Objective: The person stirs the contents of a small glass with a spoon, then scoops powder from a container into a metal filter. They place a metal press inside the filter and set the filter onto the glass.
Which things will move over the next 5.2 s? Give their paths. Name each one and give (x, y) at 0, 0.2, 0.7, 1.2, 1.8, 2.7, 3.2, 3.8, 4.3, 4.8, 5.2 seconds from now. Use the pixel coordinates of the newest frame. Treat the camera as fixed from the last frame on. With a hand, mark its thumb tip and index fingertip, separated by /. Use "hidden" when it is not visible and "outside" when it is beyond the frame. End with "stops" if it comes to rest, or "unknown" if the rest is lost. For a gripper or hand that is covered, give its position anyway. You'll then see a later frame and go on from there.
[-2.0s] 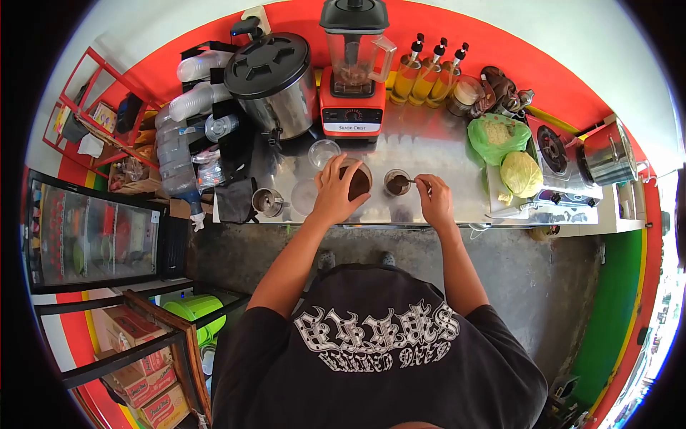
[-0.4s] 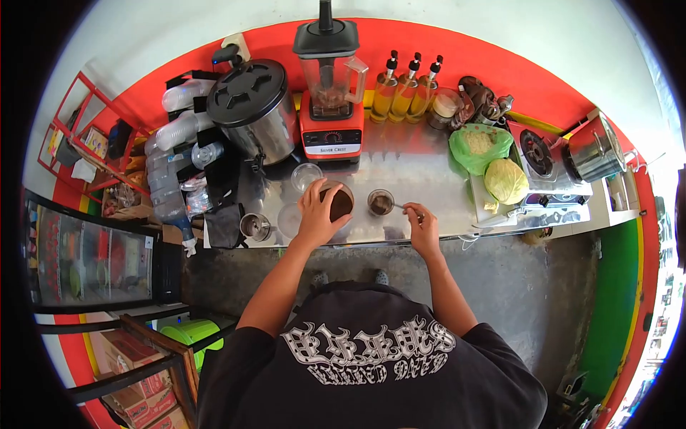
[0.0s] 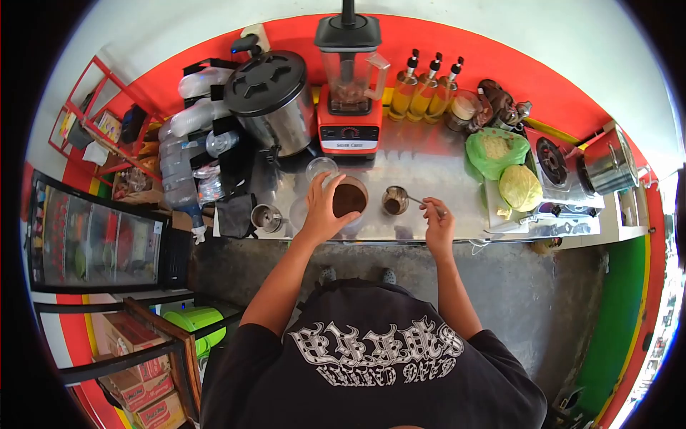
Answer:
metal spoon: (413, 198) (396, 194) (363, 196) (354, 198) stops
metal coffee filter cup with handle: (267, 218) (267, 218) (267, 218) (267, 217) (273, 210) (287, 201) (378, 211) (408, 192) (425, 198) (405, 196) (401, 197)
round metal filter press disc: (267, 219) (267, 219) (267, 219) (264, 217) (270, 213) (285, 202) (382, 209) (434, 191) (462, 181) (437, 203) (429, 208)
left hand: (356, 213)/(343, 173) (344, 218)/(328, 175) (314, 232)/(296, 191) (271, 227)/(250, 200) (282, 219)/(268, 187) (299, 214)/(285, 181) (380, 227)/(386, 192) (411, 208)/(406, 174) (428, 214)/(422, 182) (413, 206)/(395, 182) (409, 206)/(388, 184)
right hand: (427, 201)/(421, 198) (417, 193)/(410, 190) (375, 187)/(375, 184) (347, 185)/(362, 167) (348, 202)/(357, 187) (323, 208)/(325, 200) (379, 212)/(385, 206) (439, 189)/(435, 190) (470, 181)/(460, 176) (438, 204)/(433, 202) (431, 208)/(425, 207)

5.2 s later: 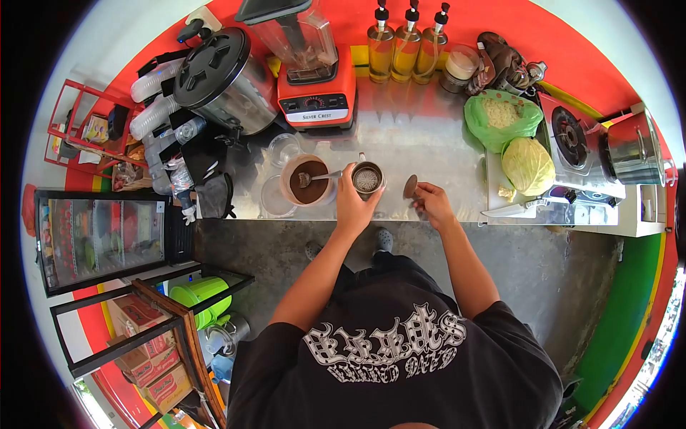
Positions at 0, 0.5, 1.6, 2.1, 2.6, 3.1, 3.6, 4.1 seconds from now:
metal spoon: (320, 177) (320, 177) (320, 177) (321, 176) (325, 172) (327, 189) (339, 185) (411, 183)
left hand: (382, 186)/(355, 161) (384, 191)/(360, 165) (346, 218)/(341, 183) (283, 206)/(277, 185) (281, 200)/(275, 175) (283, 197)/(282, 178) (286, 182)/(282, 170) (359, 197)/(357, 169)
right hand: (415, 185)/(410, 183) (414, 189)/(408, 184) (415, 155)/(415, 142) (320, 180)/(330, 160) (325, 165)/(324, 166) (338, 182)/(332, 184) (354, 179)/(346, 181) (429, 181)/(418, 181)

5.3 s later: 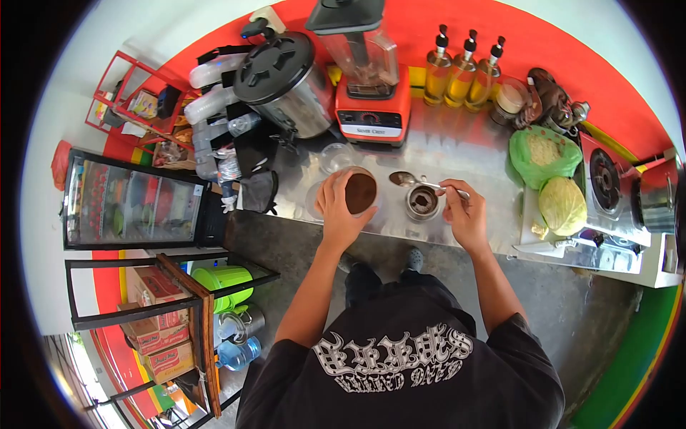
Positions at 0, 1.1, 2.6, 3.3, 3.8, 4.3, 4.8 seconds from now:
metal spoon: (427, 184) (376, 183) stops
left hand: (374, 207)/(351, 168) (408, 221)/(398, 204) (429, 216)/(418, 189) (422, 225)/(420, 194) stops
right hand: (449, 185)/(442, 183) (421, 222)/(433, 181) (421, 220)/(436, 187) (414, 225)/(425, 190) (410, 228)/(429, 192) (434, 229)/(444, 187) (436, 210)/(423, 187)

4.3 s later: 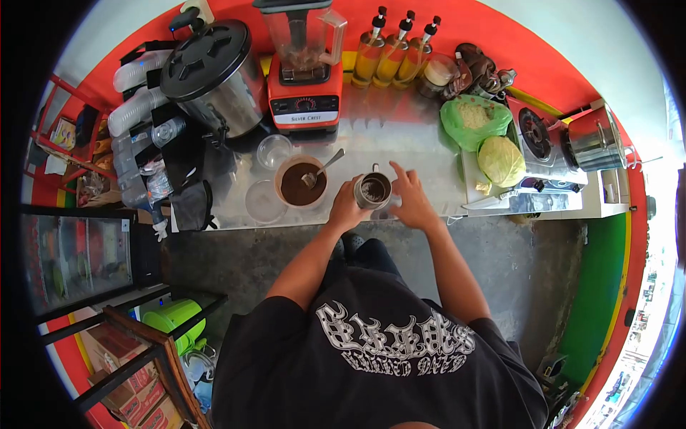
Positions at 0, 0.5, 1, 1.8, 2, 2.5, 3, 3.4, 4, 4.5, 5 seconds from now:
right hand: (389, 204)/(392, 160) (389, 184)/(372, 164) (387, 199)/(389, 207) (385, 200)/(391, 205) (383, 202)/(389, 205) (382, 205)/(386, 205) (382, 194)/(385, 203) (383, 193)/(382, 208) (377, 197)/(383, 203) (377, 199)/(383, 206) (385, 189)/(383, 203)

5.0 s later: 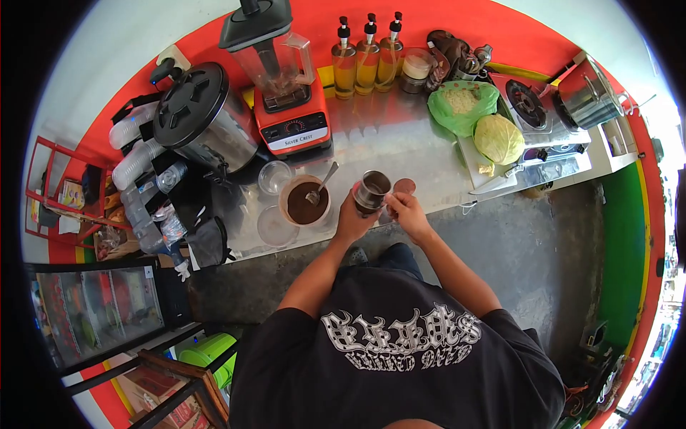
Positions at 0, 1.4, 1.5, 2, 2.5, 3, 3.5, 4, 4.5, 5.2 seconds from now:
metal spoon: (323, 183) (323, 183) (323, 183) (323, 183) (323, 183) (323, 183) (319, 188) (322, 190) (324, 184) (384, 187)
left hand: (381, 206)/(367, 182) (383, 210)/(370, 188) (383, 211)/(369, 188) (381, 205)/(361, 180) (361, 222)/(347, 195) (307, 235)/(297, 221) (294, 226)/(279, 210) (294, 222)/(277, 210) (294, 223)/(275, 209) (371, 210)/(367, 171)
right hand: (386, 192)/(387, 206) (382, 207)/(390, 211) (381, 208)/(389, 212) (387, 202)/(389, 200) (396, 198)/(398, 184) (344, 174)/(348, 157) (325, 169)/(324, 175) (332, 168)/(328, 175) (340, 161)/(335, 169) (399, 178)/(396, 179)

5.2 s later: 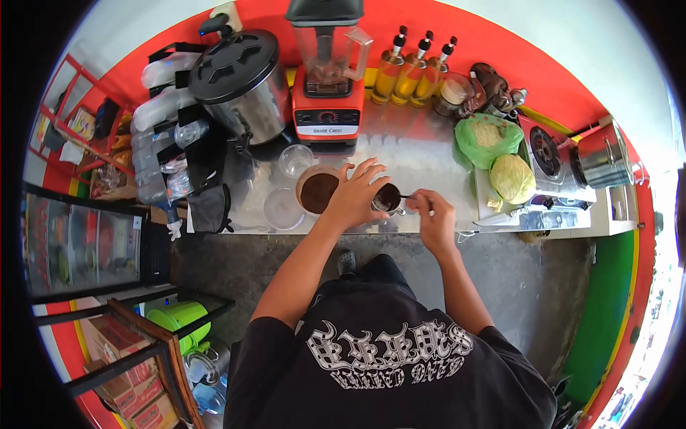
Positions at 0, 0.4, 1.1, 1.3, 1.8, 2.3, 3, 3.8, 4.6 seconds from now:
metal spoon: (406, 196) (403, 206) (406, 198) (414, 189) (345, 186) (351, 184) stops
metal coffee filter cup with handle: (386, 197) (384, 196) (385, 196) (383, 198) (370, 209) (370, 209) (379, 204) (387, 199) (394, 196)
left hand: (383, 215)/(390, 178) (387, 214)/(386, 181) (387, 215)/(386, 178) (379, 211)/(376, 166) (330, 217)/(315, 176) (367, 191)/(365, 165) (410, 194)/(419, 172) (382, 227)/(357, 183) (388, 218)/(378, 195)
right hand: (420, 192)/(416, 192) (407, 207)/(406, 203) (413, 202)/(413, 199) (440, 181)/(430, 181) (361, 169)/(353, 171) (406, 191)/(404, 180) (400, 212)/(401, 207) (396, 204)/(399, 209) (405, 203)/(402, 214)

